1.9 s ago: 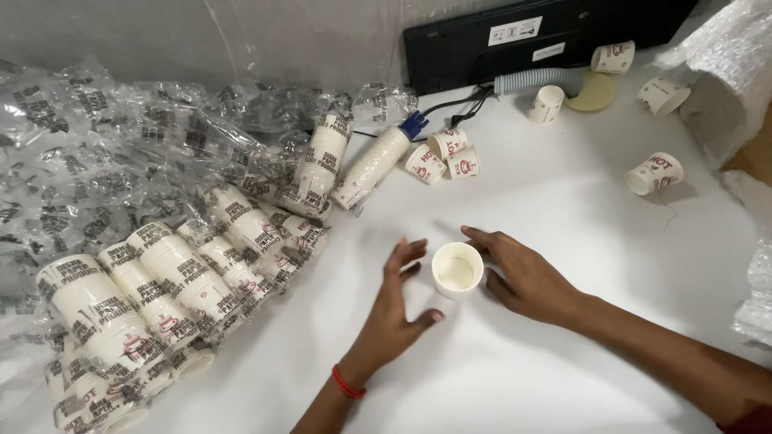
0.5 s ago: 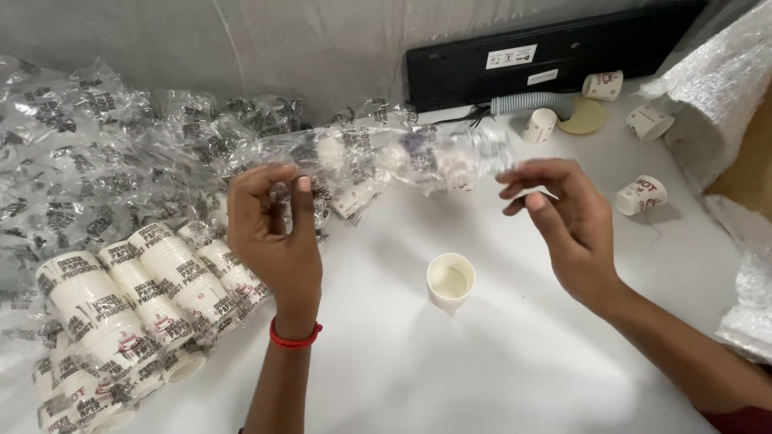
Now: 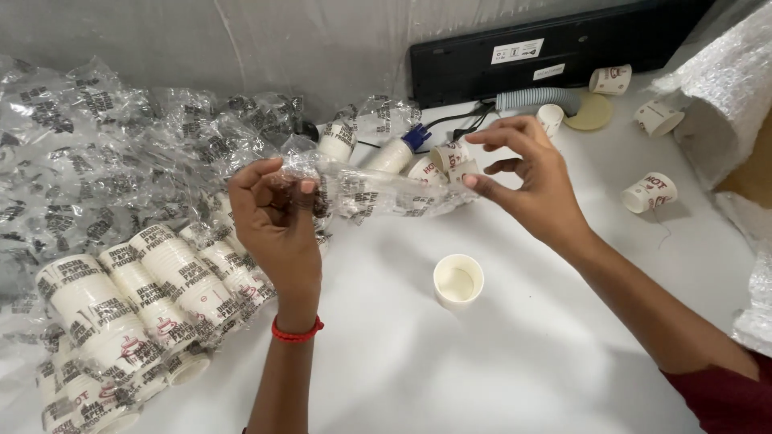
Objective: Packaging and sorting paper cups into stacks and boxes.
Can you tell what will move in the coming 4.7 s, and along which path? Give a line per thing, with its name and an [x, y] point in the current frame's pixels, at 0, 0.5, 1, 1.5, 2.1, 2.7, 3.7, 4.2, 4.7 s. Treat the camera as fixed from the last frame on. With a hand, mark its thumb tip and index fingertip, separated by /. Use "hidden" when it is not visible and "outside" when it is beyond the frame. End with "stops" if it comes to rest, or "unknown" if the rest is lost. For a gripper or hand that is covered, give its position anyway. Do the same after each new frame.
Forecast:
stack of white paper cups: [458, 281] [458, 281] [458, 281] [458, 281] [458, 281] [458, 281] [469, 326] [469, 280] [504, 277]
clear printed plastic sleeve: [380, 187] [390, 195] [428, 233] [425, 227] [424, 224] [425, 218] [392, 183] stops
left hand: [311, 179]/[280, 164] [356, 188]/[348, 178] [427, 235]/[405, 216] [431, 234]/[412, 217] [423, 221]/[407, 205] [402, 212]/[403, 206] [398, 207]/[407, 193] [416, 218]/[423, 204] [403, 216]/[411, 211]
right hand: [469, 172]/[475, 138] [469, 181]/[464, 164] [462, 217]/[458, 207] [453, 222]/[453, 210] [445, 232]/[434, 203] [467, 227]/[461, 224] [509, 375]/[445, 335] [479, 328]/[437, 280] [512, 306]/[487, 258]

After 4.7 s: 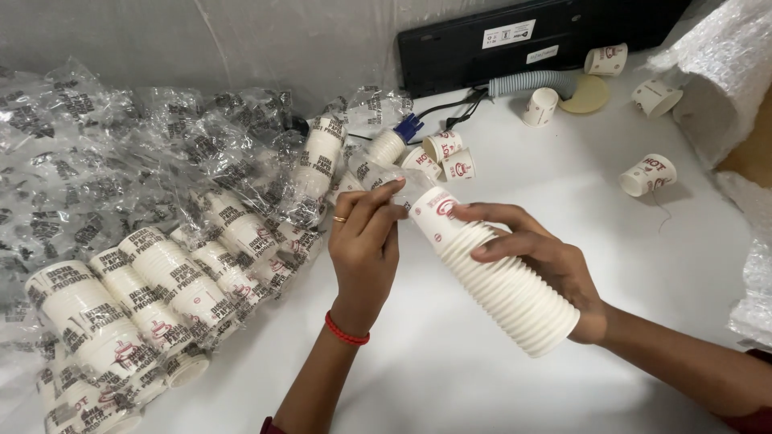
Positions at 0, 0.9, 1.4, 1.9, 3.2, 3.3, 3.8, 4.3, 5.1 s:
stack of white paper cups: [495, 271] [467, 252] [432, 262] [442, 257] [443, 238] [439, 243] [461, 206] [454, 224] [443, 242]
clear printed plastic sleeve: [384, 178] [370, 115] [345, 160] [375, 148] [424, 214] [421, 218] [454, 199] [447, 220] [434, 238]
left hand: [391, 212]/[399, 207] [432, 246]/[440, 234] [402, 243]/[410, 205] [412, 234]/[428, 198] [441, 258]/[444, 231] [418, 242]/[429, 215] [479, 272]/[478, 247] [456, 259]/[446, 251] [450, 265]/[448, 266]
right hand: [503, 300]/[476, 253] [472, 299]/[453, 256] [441, 284]/[434, 262] [449, 282]/[450, 249] [461, 262]/[470, 251] [456, 265]/[472, 249] [481, 232]/[496, 217] [480, 239]/[486, 224] [476, 248]/[470, 221]

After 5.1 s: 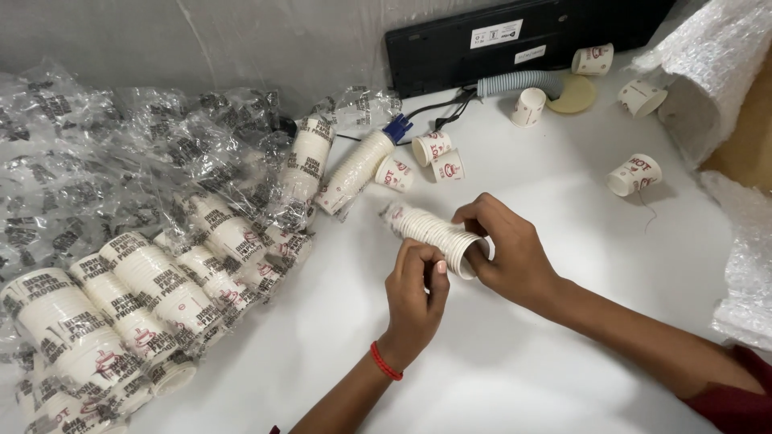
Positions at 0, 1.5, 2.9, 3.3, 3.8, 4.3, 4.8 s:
stack of white paper cups: [437, 239] [443, 235] [434, 234] [434, 253] [458, 260] [449, 274] [446, 272]
clear printed plastic sleeve: [427, 234] [434, 230] [428, 230] [425, 252] [448, 260] [436, 277] [443, 289]
left hand: [443, 262]/[441, 263] [440, 264]/[438, 258] [450, 270]/[450, 264] [466, 281]/[465, 276] [450, 274]/[448, 275] [419, 251]/[425, 263] [426, 249]/[424, 236]
right hand: [470, 244]/[463, 217] [474, 240]/[470, 227] [468, 239]/[462, 227] [479, 259]/[469, 244] [470, 257]/[469, 232] [454, 317]/[453, 292] [458, 290]/[451, 274]

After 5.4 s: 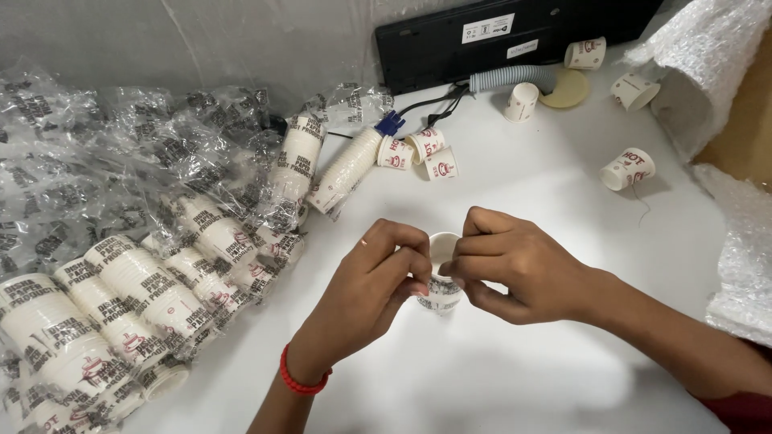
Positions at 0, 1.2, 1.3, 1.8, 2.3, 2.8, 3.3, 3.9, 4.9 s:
stack of white paper cups: [442, 272] [438, 283] [434, 277] [432, 272] [428, 269] [427, 271] [424, 274] [422, 268] [414, 270]
clear printed plastic sleeve: [439, 291] [431, 304] [429, 299] [433, 294] [431, 297] [429, 291] [423, 294] [422, 284] [424, 291]
left hand: [430, 286]/[419, 277] [438, 275]/[427, 272] [435, 270]/[422, 267] [446, 290]/[431, 278] [450, 289]/[432, 280] [463, 309]/[436, 262] [446, 273]/[423, 221] [446, 276]/[413, 221] [449, 300]/[408, 259]
right hand: [470, 286]/[464, 284] [475, 295]/[464, 282] [466, 289]/[460, 274] [461, 271]/[455, 265] [447, 295]/[447, 280] [448, 290]/[446, 278] [447, 269]/[451, 260] [441, 277]/[439, 264] [446, 279]/[448, 265]

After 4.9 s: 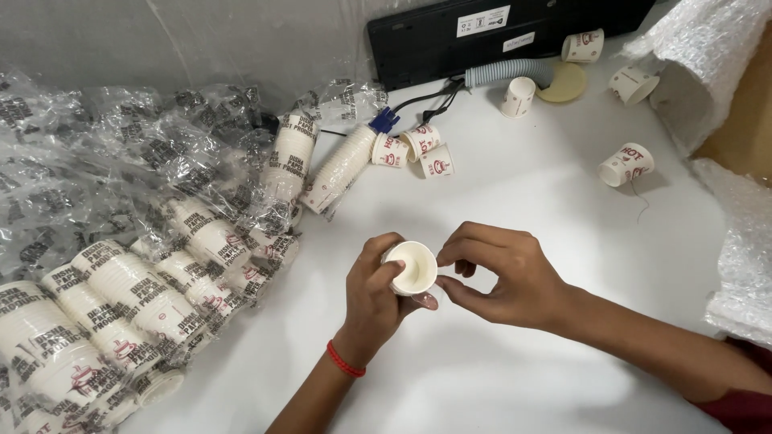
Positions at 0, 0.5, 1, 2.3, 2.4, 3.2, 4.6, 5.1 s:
stack of white paper cups: [409, 270] [414, 274] [416, 282] [406, 273] [410, 274] [401, 267] [418, 291] [420, 308]
clear printed plastic sleeve: [420, 292] [442, 282] [443, 292] [427, 289] [429, 287] [413, 287] [421, 293] [420, 308]
left hand: [446, 300]/[403, 260] [449, 299]/[406, 268] [450, 308]/[409, 278] [436, 292]/[395, 264] [442, 296]/[402, 268] [437, 283]/[396, 259] [450, 301]/[435, 257] [439, 301]/[443, 261]
right hand: [442, 279]/[444, 265] [456, 254]/[457, 262] [448, 273]/[451, 267] [471, 250]/[471, 250] [448, 270]/[453, 268] [424, 304]/[433, 270] [454, 284]/[454, 279] [454, 269]/[464, 264]

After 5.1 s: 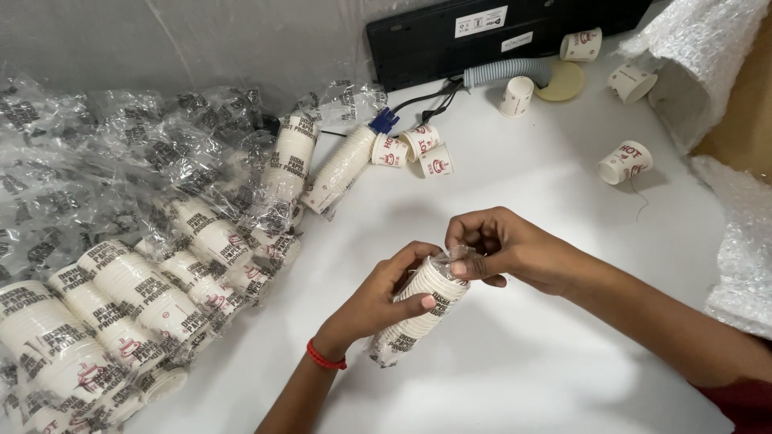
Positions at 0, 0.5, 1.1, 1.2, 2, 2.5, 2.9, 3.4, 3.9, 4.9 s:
stack of white paper cups: [419, 307] [412, 313] [408, 306] [408, 306] [438, 275] [437, 295] [414, 261] [430, 273] [434, 286] [442, 277]
clear printed plastic sleeve: [419, 307] [414, 311] [409, 303] [410, 303] [441, 278] [435, 286] [414, 261] [428, 264] [432, 281] [442, 277]
left hand: [437, 301]/[442, 260] [415, 287]/[437, 258] [428, 291]/[446, 258] [427, 293]/[447, 259] [426, 281]/[426, 247] [422, 270]/[412, 275] [429, 278]/[419, 281] [404, 275]/[406, 238] [420, 275]/[404, 269] [462, 327]/[428, 250]
right hand: [453, 268]/[463, 263] [453, 288]/[465, 285] [446, 252]/[450, 266] [443, 255]/[449, 266] [476, 261]/[456, 263] [455, 302]/[446, 298] [460, 310]/[440, 298] [451, 293]/[450, 284] [463, 280]/[474, 276] [442, 312]/[448, 304]

